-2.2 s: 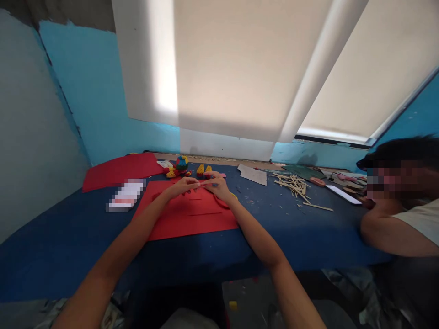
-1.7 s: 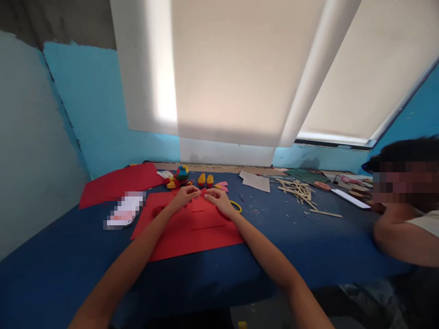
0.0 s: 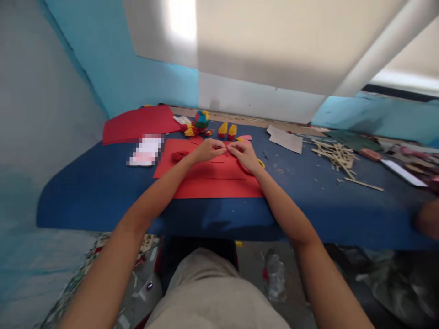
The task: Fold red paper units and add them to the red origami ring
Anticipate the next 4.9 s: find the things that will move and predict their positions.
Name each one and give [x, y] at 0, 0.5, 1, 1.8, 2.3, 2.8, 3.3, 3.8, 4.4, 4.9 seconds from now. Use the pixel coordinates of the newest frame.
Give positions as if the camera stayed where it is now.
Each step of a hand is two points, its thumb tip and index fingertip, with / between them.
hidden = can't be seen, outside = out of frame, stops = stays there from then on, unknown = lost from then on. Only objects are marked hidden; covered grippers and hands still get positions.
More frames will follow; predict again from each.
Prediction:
left hand: [225, 149]/[225, 155] [226, 154]/[223, 157] [222, 153]/[219, 158] [224, 153]/[223, 159] [223, 156]/[224, 163] [220, 145]/[222, 152] [224, 139]/[224, 142] [224, 146]/[224, 152] [224, 145]/[223, 152] [219, 143]/[224, 149]
right hand: [228, 147]/[227, 150] [224, 151]/[226, 153] [224, 149]/[224, 153] [226, 152]/[226, 153] [227, 153]/[227, 156] [223, 152]/[219, 146] [227, 149]/[222, 139] [229, 145]/[230, 148] stops

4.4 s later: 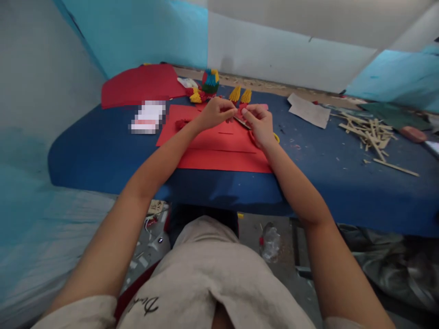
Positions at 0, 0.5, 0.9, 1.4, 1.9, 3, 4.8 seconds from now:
right hand: [242, 107]/[240, 113] [242, 108]/[240, 113] [235, 116]/[235, 118] [236, 116]/[235, 118] [235, 115]/[236, 114] [233, 114]/[230, 110] [241, 113]/[237, 114]

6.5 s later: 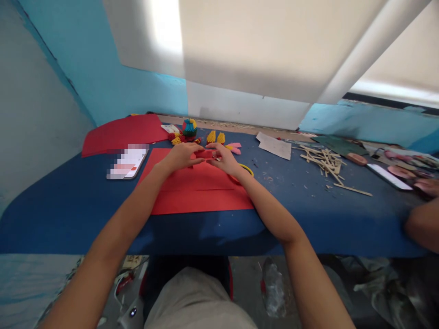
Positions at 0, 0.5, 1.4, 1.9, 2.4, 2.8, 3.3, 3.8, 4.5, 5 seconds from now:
small red paper piece: [204, 154] [205, 154] [208, 155] [202, 145] [205, 149] [206, 147] [207, 149] [207, 148] [206, 154] [204, 143]
left hand: [204, 160]/[204, 150] [206, 160]/[206, 159] [205, 145]/[206, 143] [202, 148]/[201, 144] [207, 154]/[206, 146] [206, 149]/[205, 143] [205, 150]/[205, 147] [205, 149]/[205, 148] [207, 161]/[206, 160] [205, 146]/[204, 152]
right hand: [208, 159]/[206, 148] [208, 156]/[205, 155] [206, 156]/[204, 158] [205, 156]/[207, 149] [209, 153]/[206, 153] [205, 154]/[208, 141] [210, 149]/[210, 151] [211, 148]/[210, 150] [207, 156]/[205, 158] [210, 155]/[205, 153]

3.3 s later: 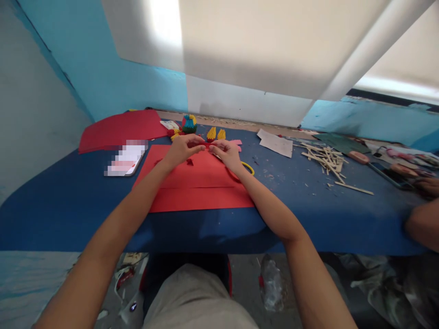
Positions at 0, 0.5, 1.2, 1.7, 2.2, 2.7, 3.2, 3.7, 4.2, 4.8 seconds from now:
left hand: [205, 147]/[205, 144] [204, 146]/[205, 144] [206, 157]/[206, 157] [205, 142]/[204, 149] unknown
right hand: [210, 146]/[210, 148] [211, 145]/[210, 146] [207, 153]/[205, 155] [210, 151]/[205, 149] [208, 152]/[202, 153] [207, 152]/[204, 153] [209, 153]/[206, 154] [207, 147]/[208, 143] [210, 145]/[210, 147] [205, 152]/[204, 144]

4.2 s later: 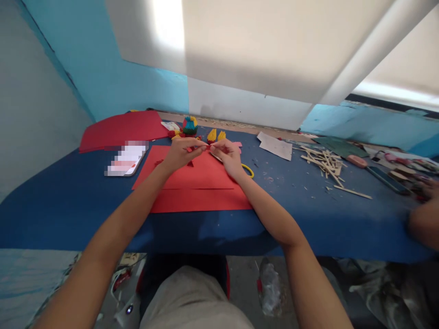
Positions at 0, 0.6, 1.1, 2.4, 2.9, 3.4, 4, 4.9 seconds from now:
small red paper piece: [208, 146] [207, 148] [207, 147] [202, 152] [202, 152] [205, 153] [201, 153] [205, 152]
left hand: [205, 147]/[207, 149] [205, 147]/[206, 149] [205, 146]/[203, 149] [200, 148]/[204, 154] [201, 148]/[203, 154] [204, 151]/[205, 157] [202, 149]/[203, 159] [204, 155]/[205, 161]
right hand: [210, 146]/[210, 148] [206, 153]/[204, 145] [208, 150]/[209, 145] [210, 152]/[202, 153] [209, 153]/[204, 151] [210, 147]/[214, 136] [209, 155]/[205, 152] [207, 149]/[209, 151]

